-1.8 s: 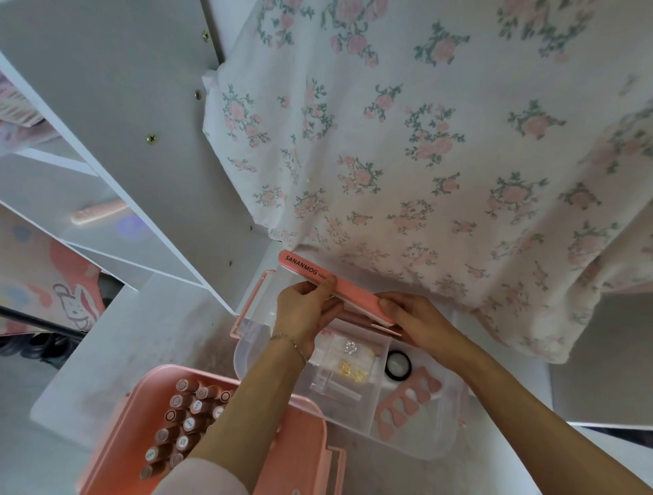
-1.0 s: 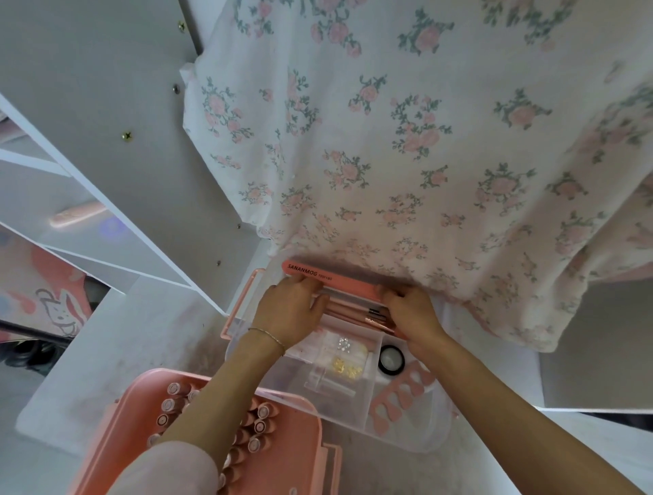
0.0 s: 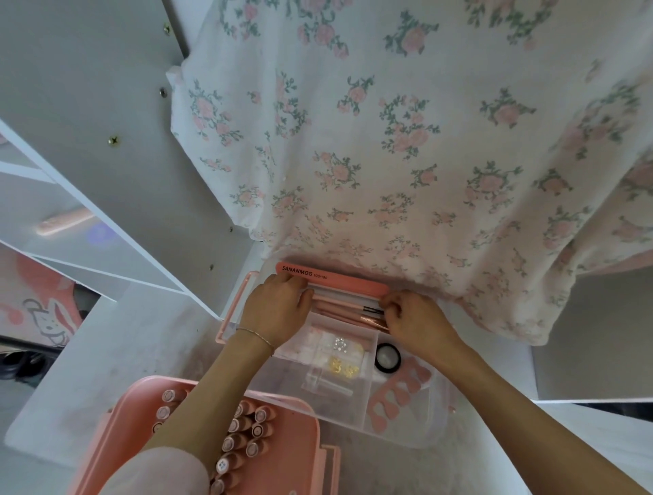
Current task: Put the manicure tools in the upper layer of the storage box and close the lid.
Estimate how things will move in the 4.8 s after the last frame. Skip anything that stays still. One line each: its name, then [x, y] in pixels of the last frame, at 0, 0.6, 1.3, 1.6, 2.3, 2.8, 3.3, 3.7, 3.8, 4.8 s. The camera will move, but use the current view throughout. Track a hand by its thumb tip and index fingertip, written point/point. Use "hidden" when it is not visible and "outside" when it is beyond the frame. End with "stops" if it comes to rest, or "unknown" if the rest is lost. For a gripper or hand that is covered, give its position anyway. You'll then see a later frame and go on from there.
pink fluffy brush with rose-gold ferrule: [357, 317] [348, 314] [354, 315] [351, 313] [343, 315] [363, 287] [323, 330] [314, 339] [318, 338] [301, 343]
thin pink nail art tool: [348, 305] [342, 305] [348, 302] [338, 301] [331, 290] [324, 281] [289, 324] [280, 347] [280, 349] [283, 343]
left hand: [307, 283]/[304, 284] [308, 283]/[305, 281] [305, 281]/[300, 283] [313, 302]/[308, 299] [314, 313]/[292, 279] [301, 296]/[278, 256] [281, 325]/[293, 316] [275, 329]/[292, 322] [274, 328]/[290, 322] [288, 328]/[302, 320]
right hand: [391, 299]/[377, 299] [373, 298]/[358, 291] [390, 299]/[381, 298] [368, 313]/[375, 331] [350, 321]/[352, 328] [362, 302]/[359, 317] [316, 349]/[308, 355] [312, 359]/[305, 369] [319, 355]/[311, 362] [313, 365]/[312, 310]

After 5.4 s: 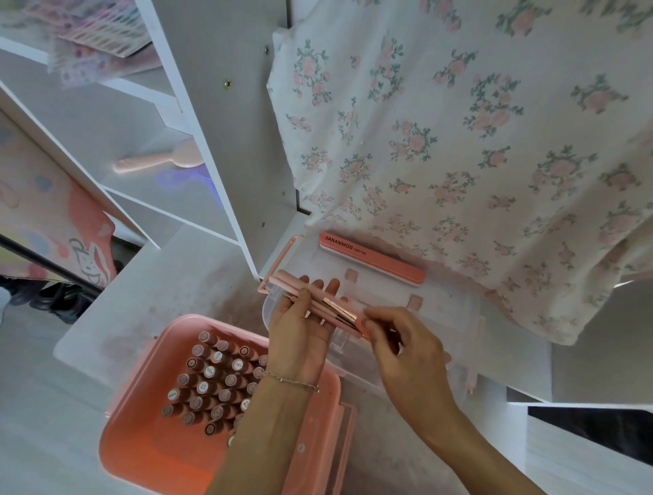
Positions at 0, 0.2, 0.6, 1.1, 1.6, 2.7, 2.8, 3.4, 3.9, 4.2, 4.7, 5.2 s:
pink fluffy brush with rose-gold ferrule: [325, 298] [325, 297] [322, 290] [352, 271] [384, 280] hidden hidden [365, 268] stops
thin pink nail art tool: [309, 300] [310, 299] [307, 290] [332, 269] [322, 272] [337, 264] [340, 265] [361, 270] stops
thin pink nail art tool: hidden hidden hidden hidden [336, 290] [349, 286] [349, 285] [322, 296] [319, 296] [321, 295] [332, 297] [337, 270]
thin pink nail art tool: hidden hidden hidden hidden [335, 294] [347, 289] [347, 289] [321, 302] [320, 303] [322, 304] [331, 302] [336, 285]
left hand: [310, 287]/[314, 276] [307, 281]/[316, 273] [317, 286]/[313, 265] [340, 265]/[341, 247] [323, 263]/[318, 252] [343, 257]/[346, 243] [344, 259]/[348, 244] [316, 270]/[316, 255] [312, 269]/[314, 256] [314, 269]/[315, 256] [323, 270]/[327, 253] [339, 262]/[333, 233]
right hand: [364, 323]/[356, 312] [359, 322]/[356, 311] [349, 321]/[348, 306] [381, 284]/[373, 287] [411, 283]/[410, 285] [364, 273]/[361, 275] [360, 279]/[362, 282] [389, 272]/[390, 282] [392, 277]/[394, 283] [370, 271]/[385, 275] [360, 266]/[383, 287] [349, 283]/[354, 290]

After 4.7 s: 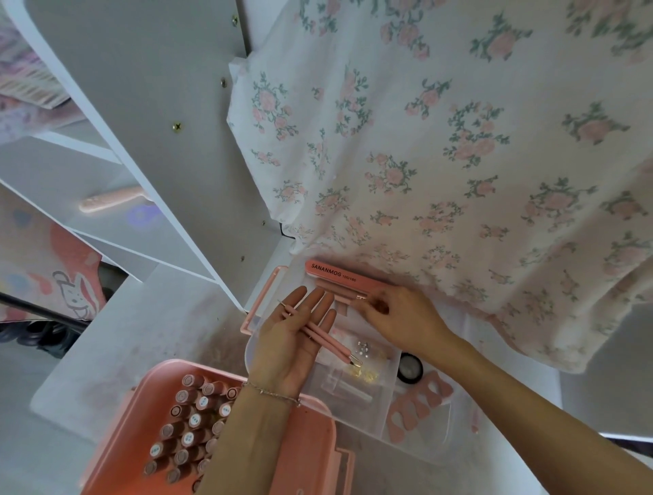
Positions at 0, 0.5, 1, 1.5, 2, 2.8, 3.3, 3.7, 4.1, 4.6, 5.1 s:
thin pink nail art tool: [320, 333] [323, 306] [346, 302] [343, 304] [345, 304] stops
thin pink nail art tool: [319, 340] [322, 324] [311, 337] [306, 324] [317, 319] [349, 299] [344, 307] [343, 309] [344, 310] [347, 313] [347, 313]
small clear plastic nail stamper: [348, 389] [348, 389] [348, 389] [348, 389] [348, 389] [348, 389] [348, 389] [348, 389] [348, 389] [348, 389] [386, 356]
left hand: [309, 305]/[312, 286] [323, 299]/[317, 266] [294, 297]/[293, 289] [295, 294]/[304, 277] [302, 289]/[312, 273] [290, 291]/[296, 280] [284, 297]/[276, 277] [281, 298]/[277, 279] [282, 300]/[277, 280] [279, 307]/[279, 284] [285, 322]/[283, 295]
right hand: [349, 298]/[373, 320] [336, 320]/[342, 329] [367, 302]/[366, 304] [368, 302]/[377, 308] [362, 301]/[378, 309] [372, 301]/[367, 300] [365, 307]/[372, 309] [359, 303]/[376, 304] [367, 305]/[383, 311] [327, 378]/[317, 352] [369, 353]/[366, 325]

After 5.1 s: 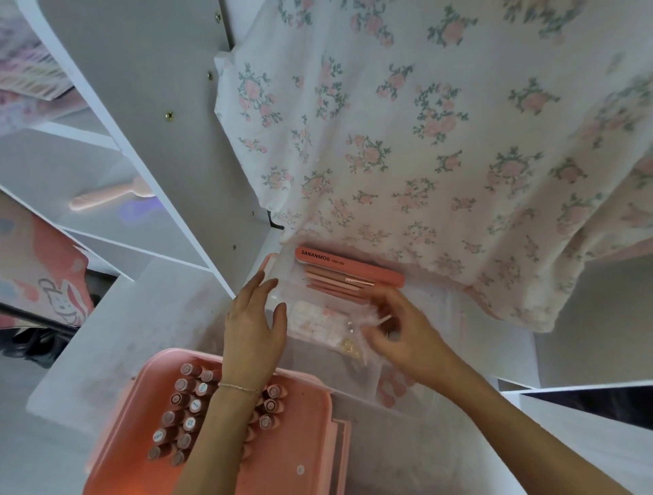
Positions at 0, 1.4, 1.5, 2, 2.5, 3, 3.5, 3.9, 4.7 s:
pink toe separator: [394, 384] [399, 383] [401, 380] [362, 316] [325, 352] [302, 354] [296, 345] stops
small clear plastic nail stamper: [373, 324] [422, 397] [422, 397] [422, 397] [422, 397] [422, 397] [422, 397] [422, 397] hidden
left hand: [278, 304]/[275, 279] [330, 333]/[323, 296] [329, 335]/[322, 298] [320, 339]/[318, 319] [278, 324]/[274, 306] [269, 329]/[256, 294] [267, 325]/[256, 293] [268, 327]/[255, 294] [257, 322]/[251, 292]
right hand: [358, 325]/[354, 298] [407, 344]/[390, 330] [411, 337]/[393, 332] [388, 313]/[383, 306] [347, 339]/[342, 341] [324, 341]/[329, 340] [296, 330]/[307, 322] [299, 349]/[315, 334] [327, 343]/[331, 331]

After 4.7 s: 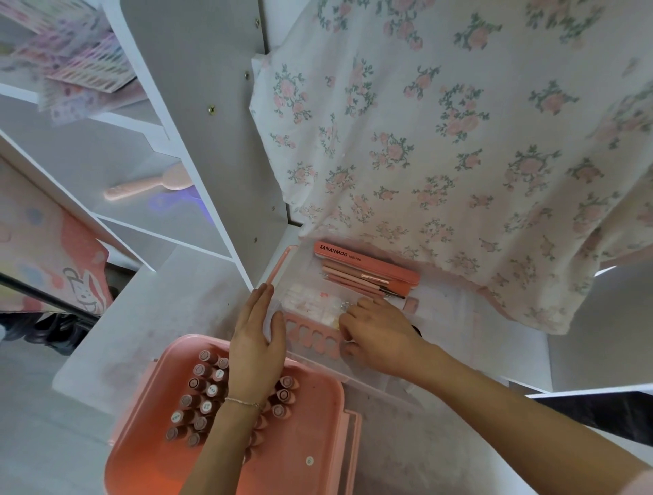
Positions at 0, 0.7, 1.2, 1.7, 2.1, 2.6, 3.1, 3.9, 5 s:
small clear plastic nail stamper: hidden hidden [421, 377] [461, 345] [487, 327] [479, 335] [428, 355] [404, 373] [403, 374]
small round black-rimmed jar: [413, 333] [413, 333] [413, 333] [413, 333] [414, 345] [441, 389] [433, 395] stops
left hand: [275, 311]/[270, 283] [282, 311]/[275, 292] [386, 350]/[388, 331] [390, 349]/[395, 328] [425, 368]/[403, 366] [430, 390]/[426, 389] [384, 375]/[371, 367] [393, 390]/[370, 383] [393, 390]/[374, 385]
right hand: [341, 336]/[345, 325] [363, 325]/[360, 315] [402, 375]/[404, 333] [430, 351]/[436, 318] [459, 333]/[472, 309] [454, 342]/[463, 310] [408, 351]/[422, 355] [399, 339]/[406, 345] [464, 363]/[450, 342]

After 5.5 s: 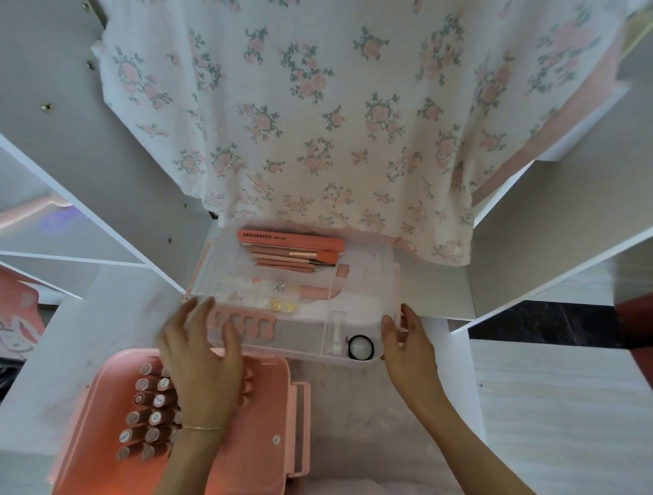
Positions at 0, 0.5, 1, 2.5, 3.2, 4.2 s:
pink nail file: [292, 240] [293, 244] [255, 285] [152, 366] [143, 376] [127, 399]
pink fluffy brush with rose-gold ferrule: [293, 253] [294, 257] [256, 299] [156, 381] [147, 393] [131, 415]
thin pink nail art tool: [291, 259] [291, 263] [254, 306] [154, 391] [144, 405] [127, 427]
thin pink nail art tool: [285, 264] [286, 269] [250, 313] [149, 400] [138, 412] [121, 434]
thin pink nail art tool: [284, 268] [285, 273] [248, 317] [148, 405] [137, 418] [120, 438]
pink toe separator: [243, 322] [242, 327] [202, 389] [91, 494] outside outside
small clear plastic nail stamper: [336, 334] [337, 338] [313, 395] [221, 489] outside outside
small round black-rimmed jar: [360, 348] [362, 354] [341, 409] [262, 488] [259, 494] outside
clear compartment tray with pink latches: [295, 299] [297, 302] [269, 344] [194, 420] [191, 423] [192, 427]
left hand: [229, 318]/[213, 299] [191, 312]/[192, 304] [135, 384]/[160, 398] outside/[33, 477] outside/[41, 478] [75, 493]/[64, 456]
right hand: [384, 313]/[388, 299] [386, 322]/[383, 310] [366, 370]/[361, 351] [286, 447]/[291, 419] [288, 381]/[272, 353] [284, 384]/[277, 371]

